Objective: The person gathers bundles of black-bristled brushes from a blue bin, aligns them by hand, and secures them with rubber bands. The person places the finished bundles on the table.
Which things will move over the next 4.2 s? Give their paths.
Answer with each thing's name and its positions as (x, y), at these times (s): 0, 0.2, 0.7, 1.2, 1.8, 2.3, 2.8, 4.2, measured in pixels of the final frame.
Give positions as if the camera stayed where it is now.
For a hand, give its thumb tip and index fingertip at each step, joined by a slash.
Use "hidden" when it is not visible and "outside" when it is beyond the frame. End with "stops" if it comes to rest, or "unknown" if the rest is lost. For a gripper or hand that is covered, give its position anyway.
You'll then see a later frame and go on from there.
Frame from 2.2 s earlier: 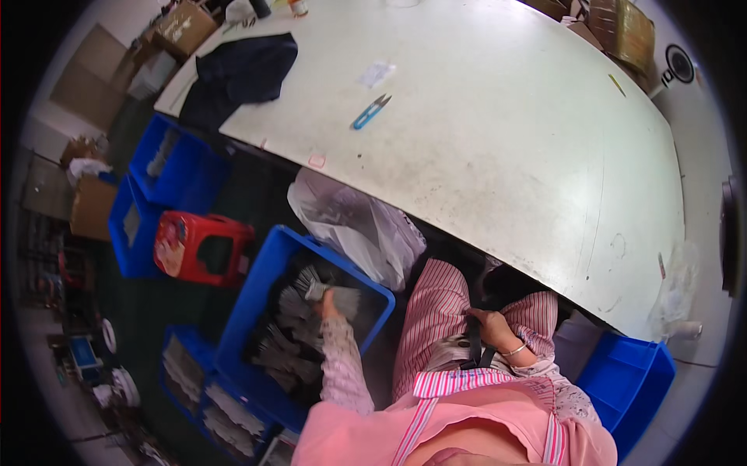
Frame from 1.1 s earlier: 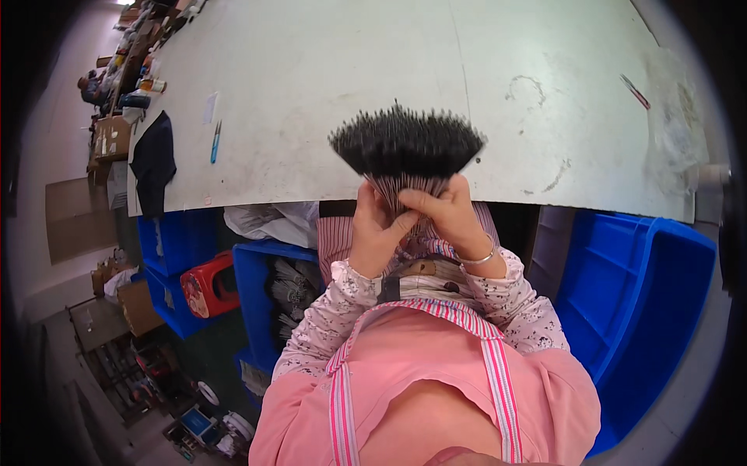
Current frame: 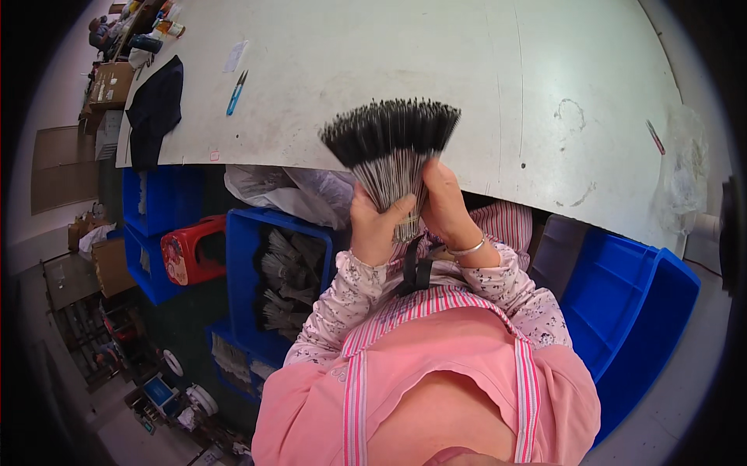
bundle of black-bristled wire brushes: (393, 163) (387, 168) (391, 167) (416, 131) (361, 91) (361, 91) (361, 91) (258, 97)
bundle of black-bristled wire brushes: hidden hidden hidden hidden hidden (277, 271) (270, 263) (232, 91)
left hand: (411, 195)/(395, 166) (398, 185)/(400, 173) (397, 185)/(401, 174) (381, 188)/(383, 161) (301, 282)/(296, 282) (308, 274)/(306, 278) (284, 255)/(276, 273) (250, 109)/(225, 106)
right hand: (425, 159)/(399, 157) (429, 152)/(400, 155) (417, 174)/(409, 181) (421, 176)/(395, 171) (369, 173)/(366, 170) (331, 242)/(328, 237) (332, 242)/(328, 239) (256, 144)/(250, 127)

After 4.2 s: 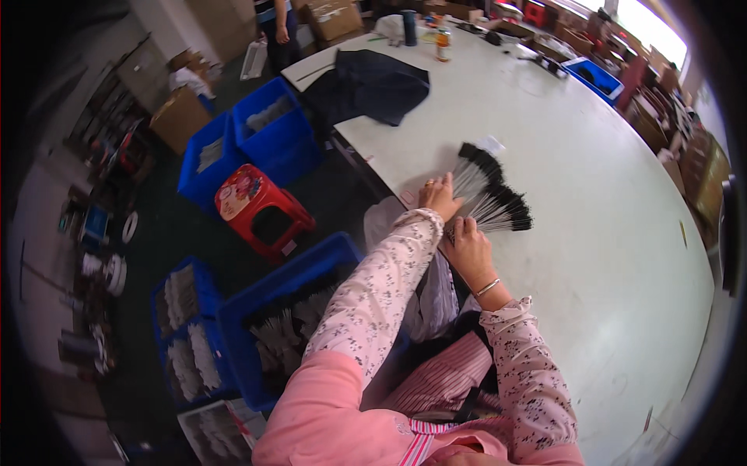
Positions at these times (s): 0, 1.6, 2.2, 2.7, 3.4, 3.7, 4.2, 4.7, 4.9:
bundle of black-bristled wire brushes: (493, 213) (472, 158) stops
bundle of black-bristled wire brushes: (472, 177) (443, 134) (443, 134) (443, 134) (443, 134) (443, 134) hidden hidden hidden
double bundle of black-bristled wire brushes: hidden hidden (300, 347) (266, 362) (433, 328) (431, 316) (444, 118) (462, 135) (460, 133)
left hand: (461, 201)/(447, 174) (326, 346)/(312, 354) (311, 354)/(295, 358) (267, 356)/(250, 355) (381, 377)/(374, 344) (458, 366)/(449, 324) (446, 147)/(424, 89) (459, 160)/(439, 122) (457, 160)/(438, 121)
right hand: (450, 237)/(461, 221) (440, 255)/(439, 252) (430, 260)/(433, 255) (402, 265)/(409, 267) (459, 339)/(425, 330) (451, 348)/(438, 324) (467, 307)/(480, 295) stops

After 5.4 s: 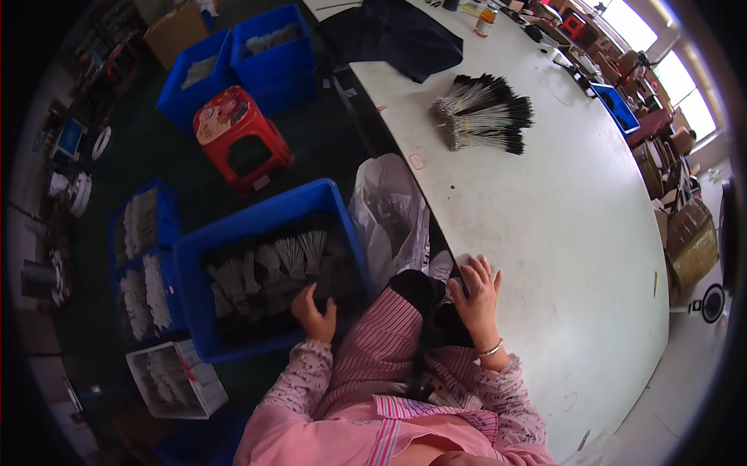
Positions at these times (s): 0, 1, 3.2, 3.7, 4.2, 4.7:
double bundle of black-bristled wire brushes: hidden (292, 255) (202, 276) (170, 297) (236, 257) (443, 97)
left hand: (331, 299)/(316, 283) (300, 266)/(291, 259) (211, 288)/(203, 286) (165, 330)/(197, 304) (240, 324)/(255, 280) (452, 161)/(452, 77)
right hand: (452, 283)/(464, 267) (441, 216)/(430, 201) unknown

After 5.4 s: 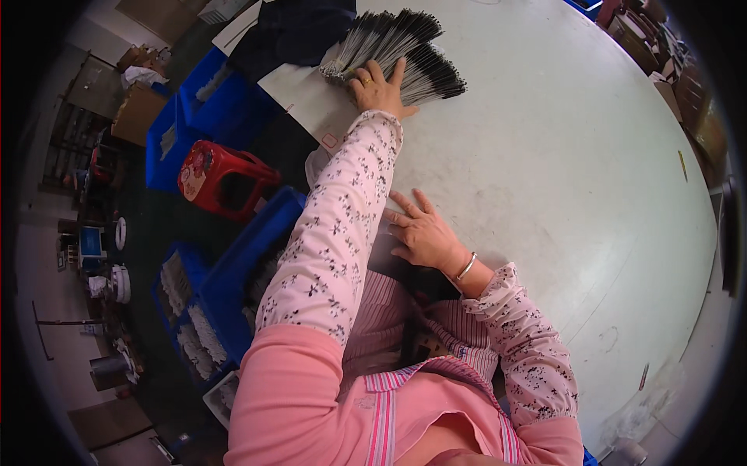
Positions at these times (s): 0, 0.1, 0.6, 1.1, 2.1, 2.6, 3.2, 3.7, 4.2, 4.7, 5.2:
bundle of black-bristled wire brushes: hidden hidden hidden (308, 253) (305, 251) (299, 251) (261, 255) (350, 223) (638, 295) (669, 293) (660, 315)
left hand: (411, 108)/(399, 60) (410, 104)/(397, 57) (286, 223)/(264, 212) (280, 328)/(276, 327) (330, 253)/(303, 261) (324, 259)/(296, 256) (270, 272)/(265, 257) (364, 285)/(340, 215) (606, 331)/(599, 292) (425, 288)/(427, 271) (270, 330)/(267, 327)
right hand: (398, 252)/(391, 233) (398, 252)/(392, 234) (406, 242)/(401, 225) (416, 234)/(413, 221) (420, 232)/(416, 225) (420, 234)/(416, 226) (419, 236)/(413, 225) (355, 300)/(373, 237) (622, 302)/(634, 290) (659, 295)/(669, 304) (630, 203)/(631, 201)

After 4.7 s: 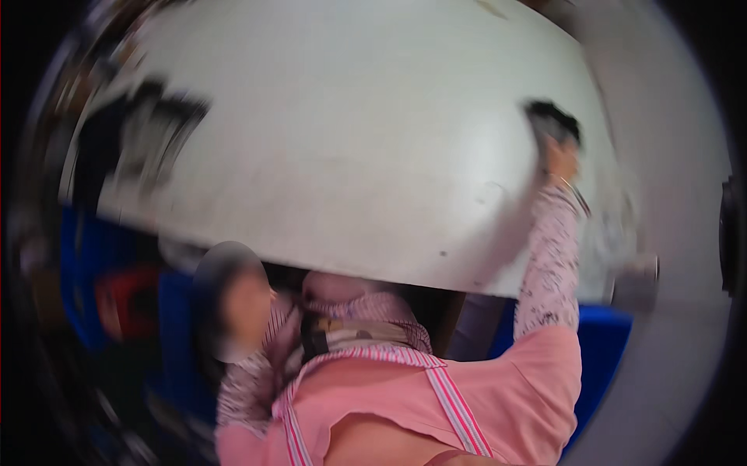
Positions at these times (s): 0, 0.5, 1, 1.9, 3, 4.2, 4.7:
bundle of black-bristled wire brushes: (553, 130) (557, 149) stops
large fanned bundle of black-bristled brushes: hidden (209, 336) (209, 336) (210, 337) (219, 325) (157, 365) (181, 328)
slim bundle of black-bristled brushes: hidden hidden hidden hidden hidden (158, 325) (218, 267)
left hand: (261, 288)/(255, 272) (229, 396)/(226, 396) (238, 363)/(237, 364) (226, 334)/(222, 346) (221, 304)/(227, 306) (177, 361)/(179, 353) (218, 350)/(209, 317)
right hand: (543, 139)/(562, 140) (434, 81)/(434, 78) (222, 250)/(211, 246) (220, 254)/(214, 248) (217, 261)/(214, 250) (208, 263)/(207, 254) (216, 298)/(210, 297)

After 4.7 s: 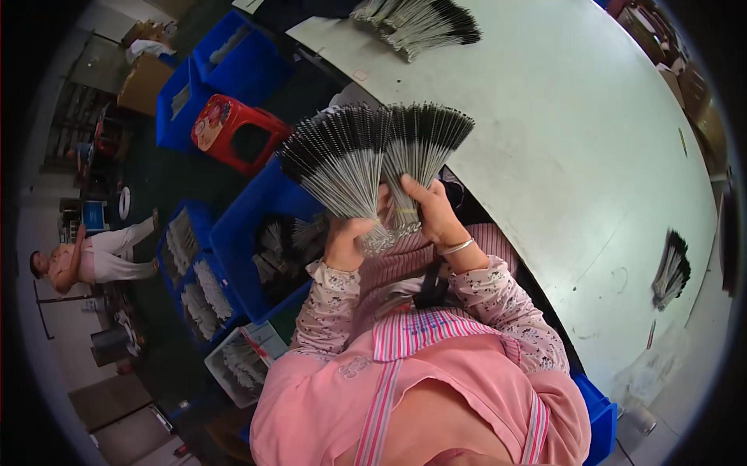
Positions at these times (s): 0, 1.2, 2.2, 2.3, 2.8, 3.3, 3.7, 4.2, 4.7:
large fanned bundle of black-bristled brushes: (344, 177) (336, 176) (406, 202) (425, 205) (410, 199) (399, 185) (396, 179) (393, 110) (415, 105)
slim bundle of black-bristled brushes: (420, 157) (591, 213) stops
left hand: (369, 221)/(377, 188) (370, 213)/(370, 198) (427, 243)/(434, 244) (444, 249)/(452, 251) (433, 247)/(438, 226) (424, 227)/(427, 209) (423, 214)/(427, 196) (429, 140)/(428, 129) (430, 142)/(422, 125)
right hand: (406, 178)/(395, 174) (498, 166)/(490, 149) (450, 226)/(461, 201) (457, 214)/(453, 208) (436, 212)/(440, 219) (426, 184)/(429, 185) (427, 176)/(433, 191) (424, 100)/(422, 113) (437, 108)/(429, 113)

